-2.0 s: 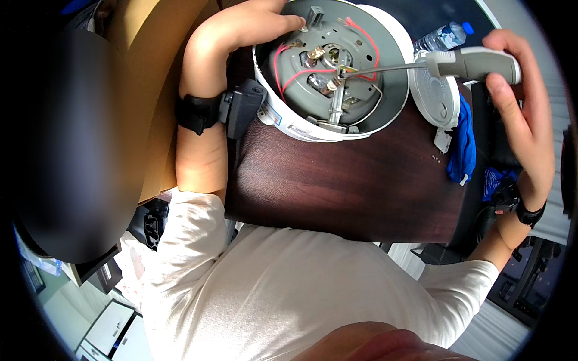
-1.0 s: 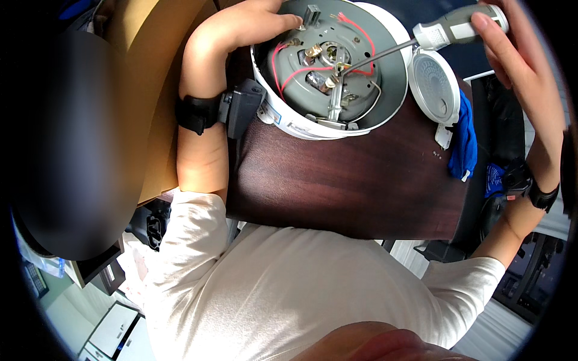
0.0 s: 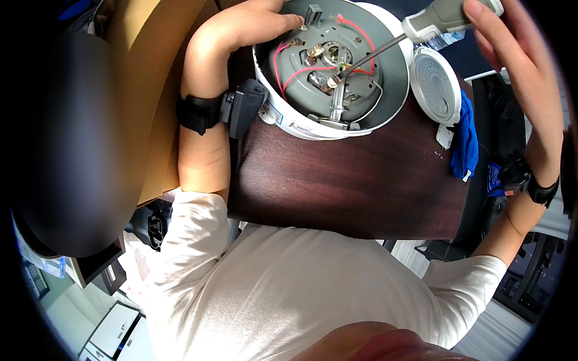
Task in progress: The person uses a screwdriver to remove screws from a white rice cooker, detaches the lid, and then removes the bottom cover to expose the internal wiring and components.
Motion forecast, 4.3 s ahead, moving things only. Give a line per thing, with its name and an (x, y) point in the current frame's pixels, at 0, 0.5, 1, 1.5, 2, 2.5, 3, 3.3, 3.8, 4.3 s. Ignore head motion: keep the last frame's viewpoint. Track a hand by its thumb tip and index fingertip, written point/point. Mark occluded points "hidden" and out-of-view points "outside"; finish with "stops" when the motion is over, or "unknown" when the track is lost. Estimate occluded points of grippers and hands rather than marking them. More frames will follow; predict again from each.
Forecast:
white rice cooker body: (331, 69) (331, 69) (332, 69) (331, 69) (327, 66) (333, 40) (338, 44) (348, 55) (363, 67) (373, 84)
grey and white screwdriver: (426, 23) (445, 43) (449, 41) (444, 49) (441, 55) (460, 103) (393, 118) (384, 122) (381, 144) (366, 150)
red wire: (373, 49) (373, 49) (373, 49) (373, 49) (373, 51) (395, 64) (391, 94) (393, 116) (394, 132) (392, 137)
right hand: (483, 31)/(470, 10) (498, 48)/(484, 20) (496, 45)/(485, 18) (493, 54)/(482, 25) (488, 64)/(483, 35) (486, 128)/(500, 102) (400, 141)/(419, 133) (390, 142)/(403, 126) (371, 155)/(382, 149) (358, 162)/(369, 156)

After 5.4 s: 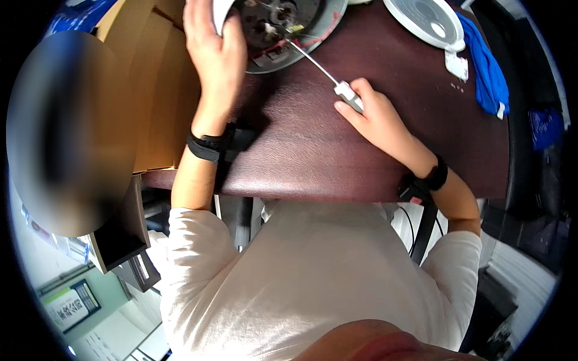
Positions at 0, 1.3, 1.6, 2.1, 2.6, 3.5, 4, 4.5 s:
white rice cooker body: (278, 22) (274, 19) (265, 23) (238, 39) (238, 32) (243, 26) stops
grey and white screwdriver: (345, 91) (367, 51) (365, 56) (353, 71) (357, 53) (358, 63) (359, 63) (361, 47)
red wire: (322, 37) (318, 28) (313, 28) (300, 24) (304, 15) (311, 12) (315, 11) (317, 10)
left hand: (233, 13)/outside (262, 0)/outside (258, 2)/outside (224, 41)/outside (236, 42)/outside unknown
right hand: (338, 105)/(352, 95) (371, 61)/(371, 42) (364, 65)/(367, 51) (360, 78)/(359, 71) (367, 70)/(364, 45) (370, 64)/(362, 76) (369, 61)/(362, 73) (371, 48)/(361, 46)

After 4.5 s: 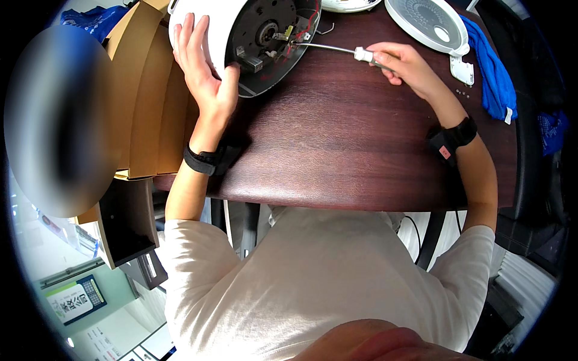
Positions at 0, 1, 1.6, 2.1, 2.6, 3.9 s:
white rice cooker body: (247, 36) (245, 39) (254, 38) (274, 22) stops
grey and white screwdriver: (364, 55) (359, 75) (365, 74) (363, 77) (361, 72) (365, 59)
red wire: (312, 22) (310, 22) (316, 24) (330, 15) (327, 3) (324, 1)
left hand: (230, 64)/(208, 18) (234, 59)/(207, 20) (218, 40)/outside (212, 28)/outside (214, 30)/outside (215, 33)/outside
right hand: (373, 56)/(364, 54) (373, 72)/(364, 85) (379, 70)/(371, 87) (378, 73)/(369, 87) (377, 71)/(364, 78) (376, 65)/(372, 59)

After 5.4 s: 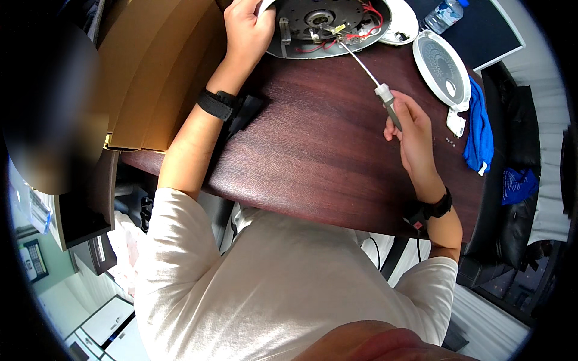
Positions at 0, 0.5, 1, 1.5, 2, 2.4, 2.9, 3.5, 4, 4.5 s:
grey and white screwdriver: (385, 94) (388, 91) (398, 98) stops
red wire: (378, 23) (380, 24) (378, 22) (380, 22) (376, 20) (362, 11) (317, 38) stops
right hand: (398, 99)/(386, 95) (392, 102)/(395, 89) (406, 110)/(409, 97) (401, 96)/(402, 88) (344, 42)/(350, 46) (341, 41)/(349, 45) (341, 41)/(350, 42) stops

